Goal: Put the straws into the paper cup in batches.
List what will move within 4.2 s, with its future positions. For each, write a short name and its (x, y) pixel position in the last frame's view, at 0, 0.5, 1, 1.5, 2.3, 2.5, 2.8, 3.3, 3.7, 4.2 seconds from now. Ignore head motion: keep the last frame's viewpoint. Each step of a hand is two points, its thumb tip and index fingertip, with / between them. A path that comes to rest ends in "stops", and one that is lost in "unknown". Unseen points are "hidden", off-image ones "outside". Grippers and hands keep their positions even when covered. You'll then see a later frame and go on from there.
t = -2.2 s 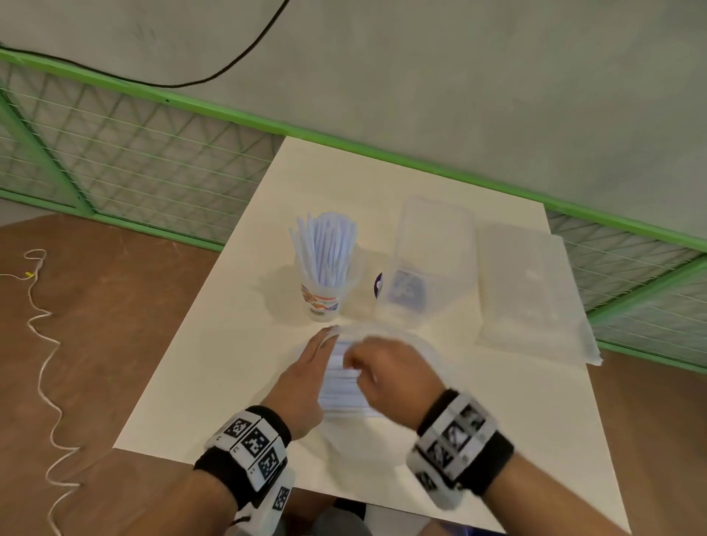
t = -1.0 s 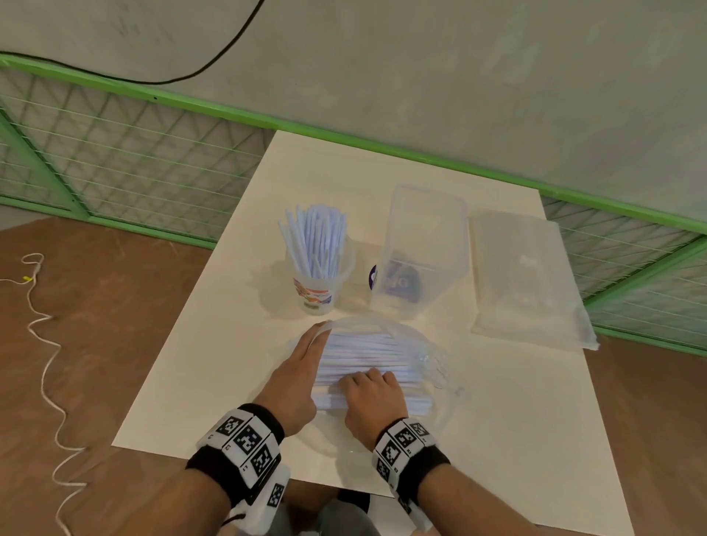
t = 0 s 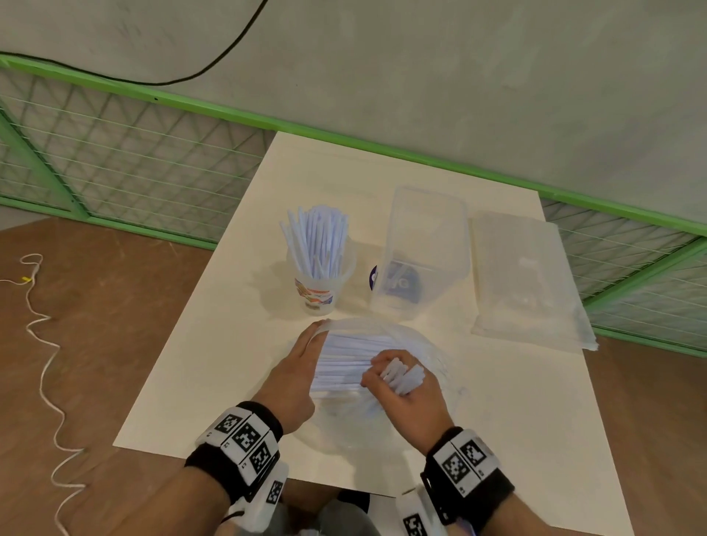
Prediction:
bunch of white wrapped straws: (395, 382) (401, 383) (388, 218) (334, 242) hidden hidden hidden hidden hidden hidden
left hand: (302, 393)/(333, 322) (304, 393)/(335, 322) (303, 394)/(332, 322) (303, 386)/(330, 317) (300, 389)/(329, 317) (300, 388)/(327, 316) (299, 389)/(326, 316) (302, 388)/(328, 314) (310, 390)/(334, 320) (318, 391)/(342, 322)
right hand: (367, 376)/(374, 377) (383, 387)/(392, 401) (366, 207)/(372, 215) (310, 225)/(328, 195) (297, 262)/(325, 209) (286, 252)/(308, 199) (290, 252)/(285, 199) (282, 242)/(283, 197) (353, 374)/(332, 371) (373, 428)/(361, 407)

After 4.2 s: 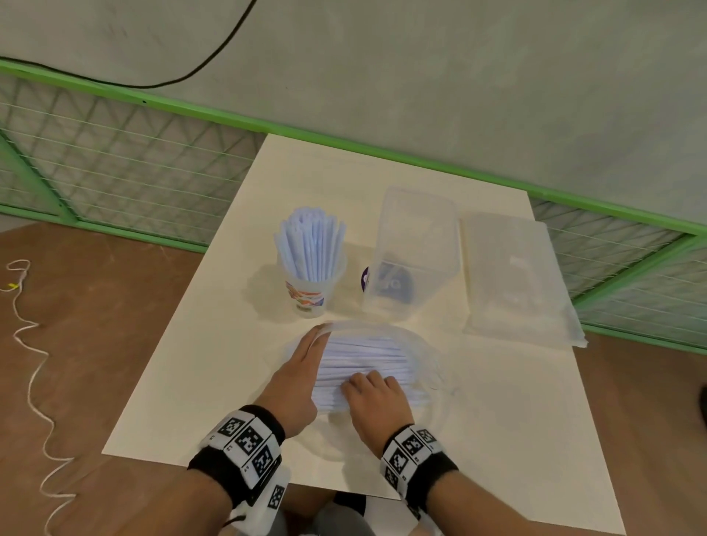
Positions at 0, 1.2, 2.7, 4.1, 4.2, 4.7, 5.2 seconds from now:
bunch of white wrapped straws: hidden (369, 406) (398, 368) hidden hidden hidden hidden
left hand: (310, 393)/(333, 324) (300, 392)/(328, 321) (300, 390)/(328, 322) (294, 392)/(320, 321) (295, 391)/(320, 320) (296, 390)/(320, 320) (299, 393)/(329, 322)
right hand: (366, 429)/(354, 409) (348, 408)/(347, 388) (374, 376)/(383, 387) (312, 230)/(331, 187) (307, 233)/(323, 197) (303, 235)/(304, 203) (346, 385)/(331, 378)

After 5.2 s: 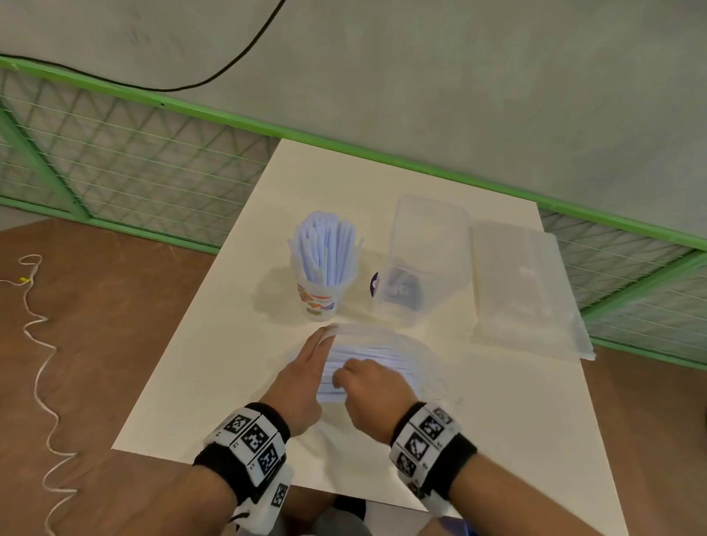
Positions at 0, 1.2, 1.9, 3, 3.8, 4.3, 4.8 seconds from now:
bunch of white wrapped straws: hidden (372, 412) (370, 401) (415, 239) hidden hidden hidden
right hand: (355, 389)/(340, 382) (356, 405)/(347, 395) (350, 402)/(353, 382) (390, 231)/(394, 238) (320, 243)/(332, 215) (315, 241)/(313, 216) (357, 397)/(344, 388)

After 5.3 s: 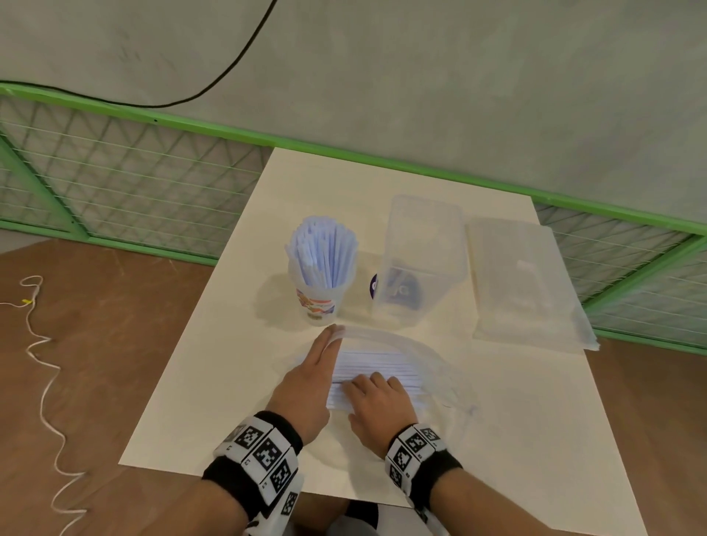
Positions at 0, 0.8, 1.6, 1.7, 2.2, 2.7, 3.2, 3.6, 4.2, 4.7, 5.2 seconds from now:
bunch of white wrapped straws: hidden hidden hidden hidden (373, 411) (407, 385) (410, 380) (384, 210) (332, 249) hidden hidden
left hand: (319, 395)/(344, 327) (299, 402)/(325, 330) (300, 399)/(324, 329) (300, 400)/(324, 329) (302, 400)/(328, 327) (296, 393)/(324, 323) (301, 392)/(325, 321) (302, 391)/(325, 322) (298, 389)/(320, 321) stops
right hand: (361, 432)/(353, 407) (354, 405)/(347, 389) (347, 402)/(341, 386) (348, 404)/(343, 387) (347, 408)/(343, 391) (376, 372)/(380, 385) (392, 380)/(402, 392) (363, 200)/(370, 210) (328, 201)/(346, 169) (317, 254)/(326, 216) (301, 268)/(312, 222)

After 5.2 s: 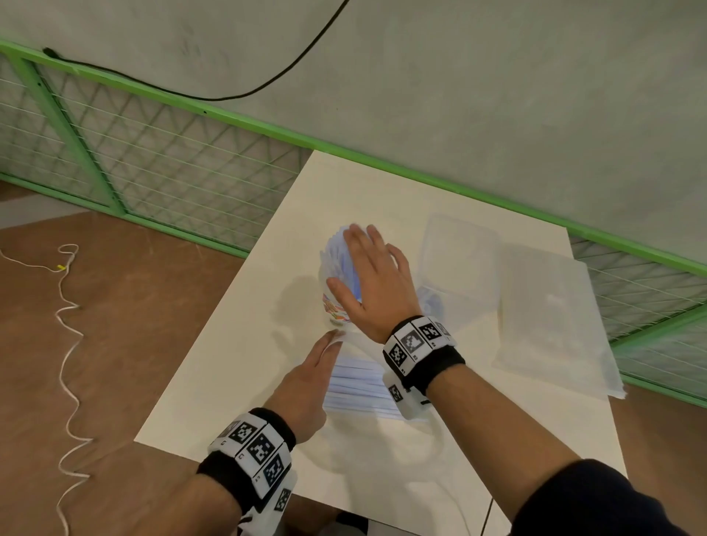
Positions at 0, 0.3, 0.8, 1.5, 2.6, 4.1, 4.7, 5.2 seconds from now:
bunch of white wrapped straws: hidden hidden hidden hidden hidden (405, 423) (437, 398) (442, 392)
left hand: (311, 397)/(342, 330) (310, 399)/(342, 332) (308, 403)/(338, 334) (304, 400)/(332, 329) (320, 400)/(350, 332) (343, 405)/(378, 341) (334, 397)/(369, 333) (333, 395)/(369, 333)
right hand: (335, 276)/(350, 232) (327, 284)/(329, 248) (307, 282)/(350, 218) (322, 256)/(327, 251) (383, 312)/(353, 303) (376, 413)/(371, 403) (408, 384)/(413, 400) (431, 376)/(440, 394)

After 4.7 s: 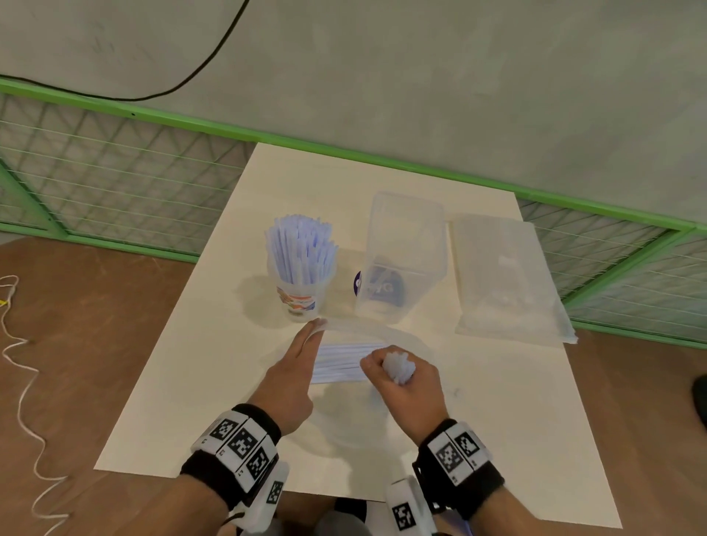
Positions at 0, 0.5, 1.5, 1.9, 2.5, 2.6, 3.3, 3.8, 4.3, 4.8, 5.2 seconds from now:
bunch of white wrapped straws: (397, 370) (400, 365) (306, 239) hidden hidden hidden hidden hidden hidden hidden hidden
left hand: (298, 388)/(326, 319) (297, 386)/(326, 318) (292, 391)/(316, 321) (291, 392)/(318, 321) (289, 395)/(317, 324) (289, 396)/(317, 325) (294, 397)/(316, 323) (316, 399)/(338, 329) (310, 396)/(331, 323) stops
right hand: (367, 362)/(374, 377) (389, 351)/(399, 366) (266, 239)/(290, 232) (296, 207)/(311, 163) (282, 255)/(286, 209) (267, 255)/(271, 201) (325, 293)/(304, 291) (355, 427)/(344, 397) (352, 400)/(343, 388) (343, 391)/(336, 373) (340, 391)/(337, 370)

